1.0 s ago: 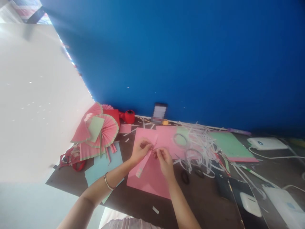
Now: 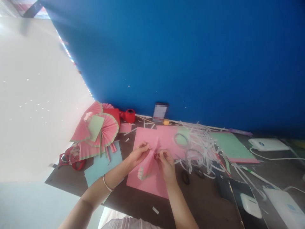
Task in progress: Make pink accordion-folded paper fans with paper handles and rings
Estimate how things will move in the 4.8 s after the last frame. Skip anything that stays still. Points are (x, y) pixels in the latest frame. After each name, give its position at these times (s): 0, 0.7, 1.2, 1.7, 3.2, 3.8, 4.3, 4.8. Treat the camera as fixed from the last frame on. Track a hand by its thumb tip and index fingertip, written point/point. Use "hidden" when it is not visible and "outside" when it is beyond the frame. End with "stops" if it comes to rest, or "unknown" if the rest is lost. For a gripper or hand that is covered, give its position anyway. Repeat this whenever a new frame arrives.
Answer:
pink pleated paper fan with green edge: (149, 160) (148, 156) (149, 158) (147, 155) (145, 154) (145, 156) (149, 158) (146, 156)
left hand: (150, 145)/(146, 146) (147, 145)/(150, 149) (150, 146)/(150, 153) (141, 140)/(144, 140) (140, 149)/(141, 151) (137, 150)/(137, 153) (141, 153)/(142, 156) (138, 153)/(141, 155)
right hand: (161, 152)/(160, 155) (159, 152)/(158, 156) (160, 152)/(158, 157) (164, 151)/(160, 149) (156, 165)/(150, 158) (192, 174)/(193, 178) (185, 172)/(185, 173) (191, 178)/(193, 180)

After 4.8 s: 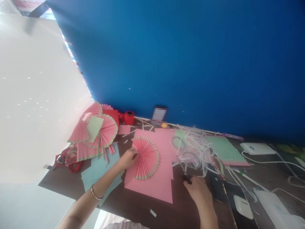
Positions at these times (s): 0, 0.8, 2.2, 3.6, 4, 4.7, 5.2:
pink pleated paper fan with green edge: (145, 158) (145, 157) (144, 157) (141, 155) (142, 162) (141, 167) (138, 170)
black-handled scissors: (187, 176) hidden (148, 169) (145, 166) (149, 169) (149, 170) (152, 167)
left hand: (137, 155)/(140, 158) (134, 155)/(136, 156) (133, 155)/(134, 157) (133, 157)/(137, 159) (138, 159)/(139, 163) (141, 161)/(142, 165) (138, 159)/(139, 162)

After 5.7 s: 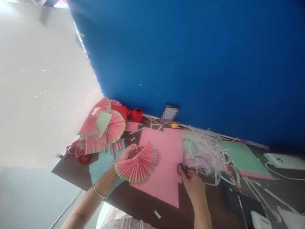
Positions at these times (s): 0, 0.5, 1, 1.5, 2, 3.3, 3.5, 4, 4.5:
pink pleated paper fan with green edge: (138, 164) (146, 170) (156, 161) (157, 164) (154, 168) (150, 171) (150, 172) (151, 171) (154, 168)
left hand: (137, 146)/(137, 150) (143, 145)/(146, 147) (142, 143)/(141, 136) (145, 146)/(144, 136) (145, 145)/(144, 138) (157, 153)/(164, 144) (159, 156)/(167, 148) (160, 158)/(169, 151) (158, 143)/(164, 139)
right hand: (180, 167)/(184, 172) (159, 161)/(160, 157) (171, 162)/(170, 155) (173, 163)/(172, 160) (179, 162)/(177, 157) (168, 177)/(166, 175) (169, 173)/(165, 173) (171, 167)/(163, 161) (173, 165)/(166, 161)

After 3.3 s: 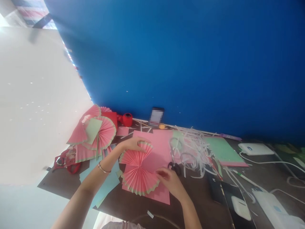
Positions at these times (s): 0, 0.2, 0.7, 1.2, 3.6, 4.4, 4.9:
pink pleated paper fan with green edge: (140, 170) (139, 171) (141, 171) (144, 168) (141, 159) stops
thin roll of white double-sided tape: (189, 160) (189, 160) (189, 160) (189, 160) (126, 143) (154, 153) (154, 159)
left hand: (146, 152)/(152, 143) (147, 155)/(155, 147) (149, 157)/(157, 150) (147, 143)/(151, 139) (129, 150)/(132, 148) (152, 162)/(155, 161) (151, 171)/(157, 172)
right hand: (157, 174)/(155, 172) (157, 171)/(154, 171) (160, 165)/(152, 160) (162, 163)/(156, 161) (207, 150)/(211, 152) (159, 164)/(161, 156) (157, 168)/(159, 159)

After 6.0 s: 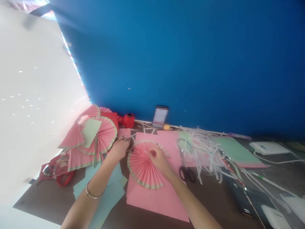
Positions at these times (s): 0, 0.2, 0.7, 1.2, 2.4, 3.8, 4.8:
thin roll of white double-sided tape: (126, 142) (123, 141) (123, 140) (125, 135) (142, 138) (149, 144) (147, 143)
short strip of white tape: (142, 149) (140, 149) (140, 148) (142, 144) (153, 145) (161, 153) (159, 153)
left hand: (123, 149)/(129, 146) (129, 147)/(129, 147) (127, 144)/(128, 143) (128, 141)/(129, 137) (147, 147)/(152, 146) (151, 155)/(149, 158) (150, 152)/(148, 156)
right hand: (148, 151)/(150, 155) (148, 152)/(150, 156) (148, 153)/(150, 158) (150, 152)/(152, 157) (152, 146)/(150, 145) (160, 153)/(160, 153) (160, 158)/(156, 152)

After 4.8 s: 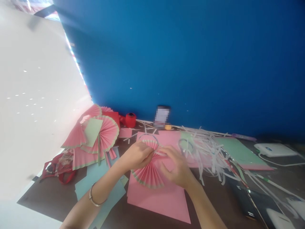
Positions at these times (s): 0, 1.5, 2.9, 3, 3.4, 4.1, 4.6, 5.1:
pink pleated paper fan with green edge: (149, 167) hidden (149, 167) (151, 162) (160, 164) (167, 166) (158, 157) (163, 153)
thin roll of white double-sided tape: (148, 143) (195, 150) (184, 149) (184, 149) (184, 149) hidden hidden hidden
short strip of white tape: (161, 153) hidden (169, 173) (171, 172) (177, 168) (178, 147) (165, 135) (162, 140)
left hand: (151, 152)/(149, 156) (186, 154)/(192, 155) (138, 146)/(138, 148) (137, 144)/(138, 146) (145, 142)/(143, 141) (163, 136)/(165, 138) (155, 128)/(159, 128) (156, 130)/(163, 128)
right hand: (161, 158)/(157, 152) (227, 163)/(223, 162) (171, 170)/(171, 171) (172, 170)/(172, 171) (177, 168)/(177, 169) (188, 139)/(186, 139) (165, 133)/(164, 132) (161, 132)/(158, 131)

